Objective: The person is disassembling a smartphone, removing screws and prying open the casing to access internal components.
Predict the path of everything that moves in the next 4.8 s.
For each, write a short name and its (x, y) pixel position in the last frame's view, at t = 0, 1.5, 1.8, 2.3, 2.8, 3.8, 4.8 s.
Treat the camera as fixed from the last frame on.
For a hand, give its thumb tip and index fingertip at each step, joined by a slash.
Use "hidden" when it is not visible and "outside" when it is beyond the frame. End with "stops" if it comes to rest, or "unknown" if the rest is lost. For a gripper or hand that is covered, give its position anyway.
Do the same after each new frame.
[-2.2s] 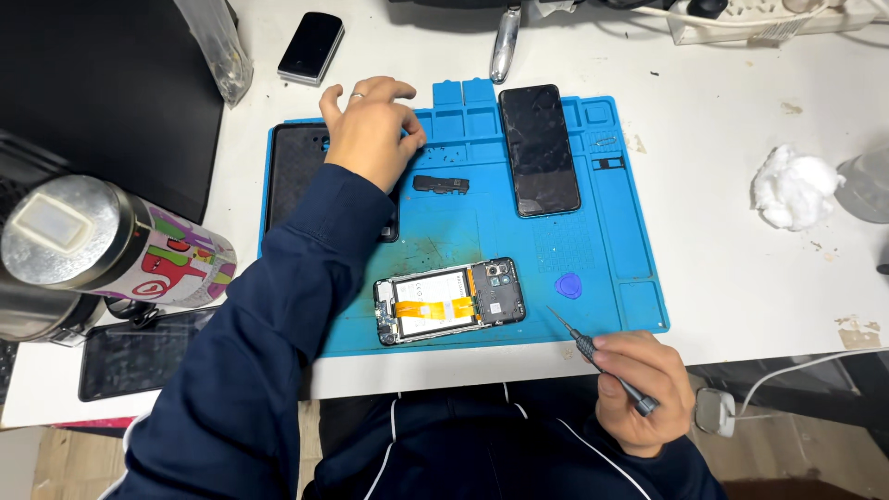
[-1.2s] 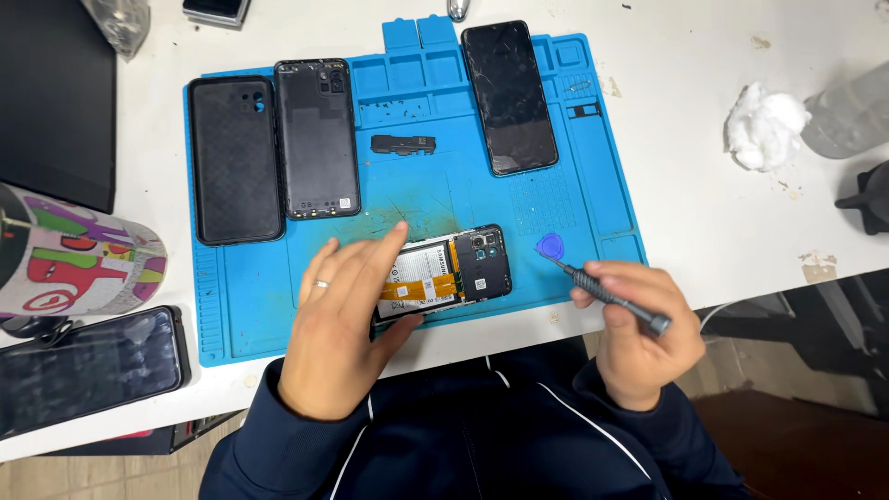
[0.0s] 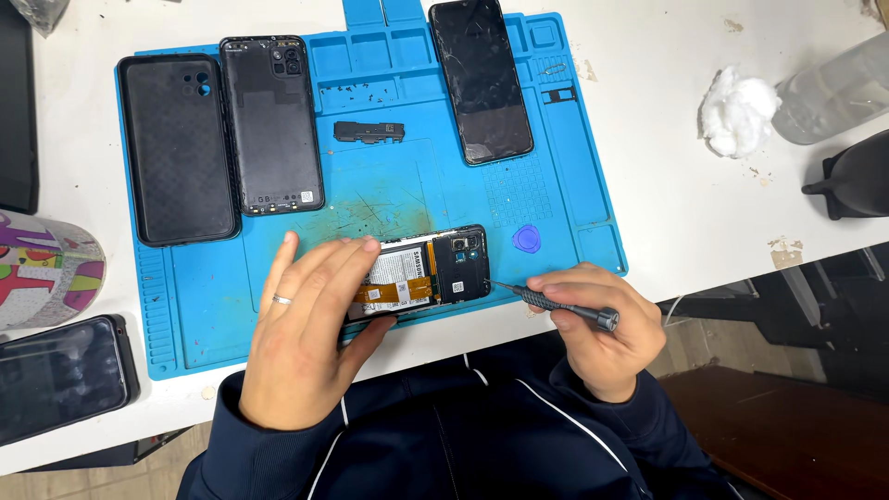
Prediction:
opened smartphone with exposed battery: (408, 274) (393, 280) (383, 268) (394, 270) (382, 249) (389, 267) (417, 250)
gray precision screwdriver: (558, 304) (578, 308) (590, 310) (589, 309) (587, 302) (538, 338) (576, 328)
left hand: (385, 311)/(372, 250) (451, 289)/(441, 229) (420, 242)/(425, 254) (449, 252)/(459, 258) (433, 249)/(441, 235) (448, 272)/(442, 233) (482, 239)/(488, 237)
right hand: (555, 309)/(551, 290) (580, 317)/(576, 298) (598, 319)/(589, 299) (591, 313)/(581, 301) (588, 302)/(577, 291) (526, 346)/(520, 328) (568, 351)/(570, 323)

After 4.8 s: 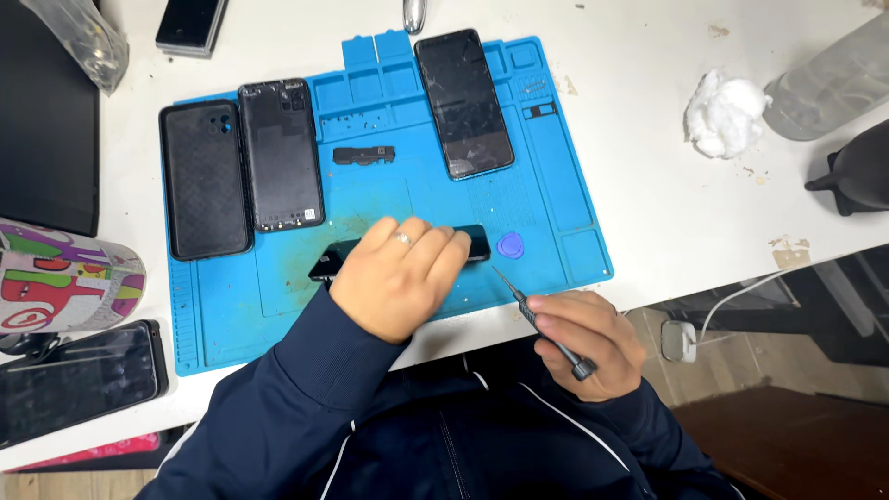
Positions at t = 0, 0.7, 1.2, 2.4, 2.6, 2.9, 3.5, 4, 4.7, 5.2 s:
opened smartphone with exposed battery: (400, 256) (393, 265) (390, 268) (393, 277) (401, 280) (403, 278) (403, 275) (404, 277) (390, 262) (400, 264)
gray precision screwdriver: (545, 324) (527, 320) (523, 322) (511, 320) (524, 323) (528, 310) (519, 307) (533, 282) (556, 308) (565, 288)
left hand: (456, 243)/(462, 242) (434, 262)/(432, 228) (436, 267)/(433, 229) (442, 273)/(440, 250) (452, 279)/(442, 261) (454, 276)/(444, 252) (450, 274)/(434, 258) (452, 276)/(434, 257) (442, 253)/(431, 245) (448, 248)/(461, 247)
right hand: (537, 346)/(540, 320) (522, 339)/(520, 317) (516, 339)/(516, 317) (504, 335)/(528, 324) (515, 341)/(549, 336) (532, 320)/(540, 319) (519, 317)/(523, 305) (541, 290)/(533, 271) (545, 307)/(564, 297) (558, 283)/(565, 285)

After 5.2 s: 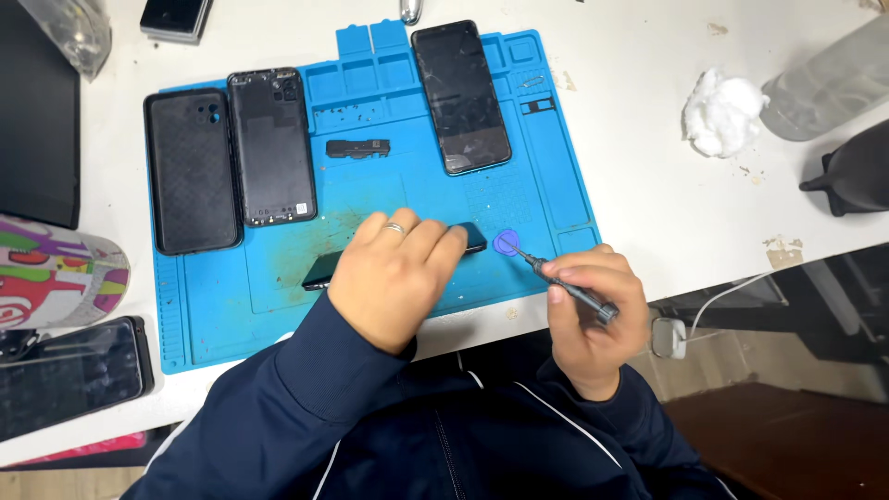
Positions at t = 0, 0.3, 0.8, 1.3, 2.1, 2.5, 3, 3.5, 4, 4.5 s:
opened smartphone with exposed battery: (394, 257) (382, 249) (367, 278) stops
gray precision screwdriver: (563, 282) (566, 276) (568, 272) (576, 271) (586, 275) (590, 273) (585, 267) (576, 262) (571, 262) (536, 279)
left hand: (443, 240)/(457, 240) (433, 241)/(443, 226) (413, 281)/(417, 229) (462, 253)/(458, 253) (491, 236)/(493, 243) (340, 110)/(344, 117) (299, 101)/(313, 108) (303, 101)/(312, 110) (361, 261)/(359, 219) (356, 305)/(346, 235)
right hand: (555, 277)/(562, 279) (558, 271)/(564, 273) (562, 267)/(573, 269) (571, 269)/(585, 270) (581, 270)/(592, 272) (583, 268)/(601, 269) (581, 267)/(601, 260) (569, 262)/(589, 257) (564, 265)/(586, 259) (524, 279)/(549, 280)

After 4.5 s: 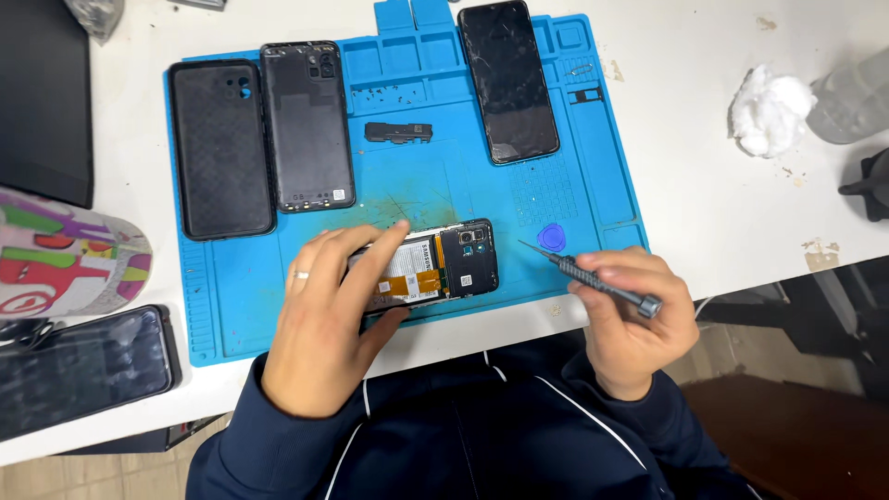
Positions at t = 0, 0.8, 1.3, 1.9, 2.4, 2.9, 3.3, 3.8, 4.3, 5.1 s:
gray precision screwdriver: (593, 279) (581, 269) (583, 267) (569, 263) (540, 255) (537, 254) (537, 251) (536, 250) (535, 254) (552, 248)
left hand: (399, 300)/(400, 228) (395, 297)/(402, 255) (396, 296)/(402, 256) (391, 304)/(394, 240) (388, 303)/(397, 252) stops
right hand: (579, 278)/(608, 281) (578, 270)/(601, 266) (583, 273)/(601, 265) (580, 267)/(584, 257) (554, 256)/(552, 250) (518, 261)/(513, 246) (518, 257)/(514, 244) (520, 254)/(514, 241) (524, 257)/(517, 250) (534, 251)/(530, 241)

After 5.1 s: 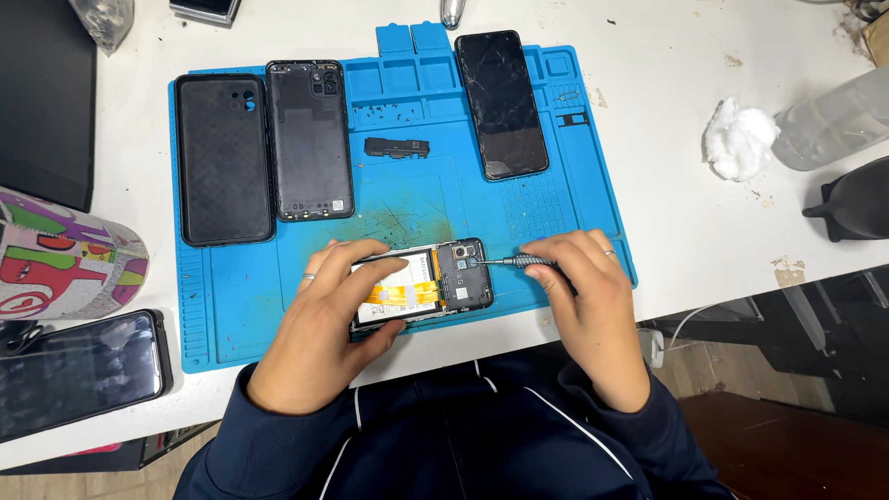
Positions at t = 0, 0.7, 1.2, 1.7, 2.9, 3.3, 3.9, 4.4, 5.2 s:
gray precision screwdriver: (546, 261) (619, 235) (590, 188) (588, 178) stops
blue plastic pry pick: (541, 246) (541, 246) (541, 246) (535, 255) (489, 311) (486, 301) (484, 312) (484, 308) (487, 304)
left hand: (400, 318)/(403, 262) (400, 321)/(393, 256) (401, 322)/(397, 259) (446, 324)/(441, 253) (445, 314)/(454, 253) (451, 315)/(455, 242) (451, 305)/(451, 257) (460, 304)/(452, 254) (452, 305)/(453, 259)
right hand: (529, 264)/(524, 255) (614, 234)/(622, 229) (589, 191)/(610, 195) (534, 265)/(534, 238) (493, 311)/(493, 311) (500, 305)/(485, 297) (491, 325)/(488, 325) (489, 316)/(496, 332) (484, 330)/(487, 328)

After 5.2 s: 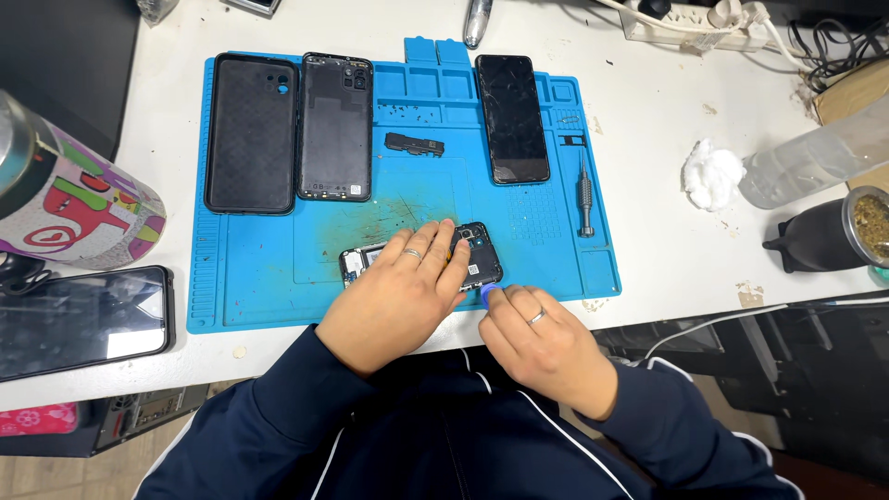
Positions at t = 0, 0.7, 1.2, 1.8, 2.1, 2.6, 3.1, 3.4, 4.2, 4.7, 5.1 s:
blue plastic pry pick: (490, 293) (491, 291) (496, 291) (491, 290) (490, 292) (501, 293) (499, 298) (505, 283) stops
left hand: (460, 290)/(464, 247) (464, 287)/(463, 244) (466, 293)/(464, 241) (460, 293)/(466, 226) (469, 290)/(469, 234) (465, 296)/(479, 228) (463, 299)/(480, 239) (464, 305)/(481, 241) stops
right hand: (489, 313)/(490, 315) (487, 302)/(498, 321) (504, 288)/(515, 313) (500, 284)/(506, 304) (502, 285)/(504, 301) (509, 288)/(514, 307) (501, 304)/(507, 316) (520, 279)/(522, 297) (524, 273)/(525, 295) (516, 274)/(524, 296) (513, 272)/(525, 295)

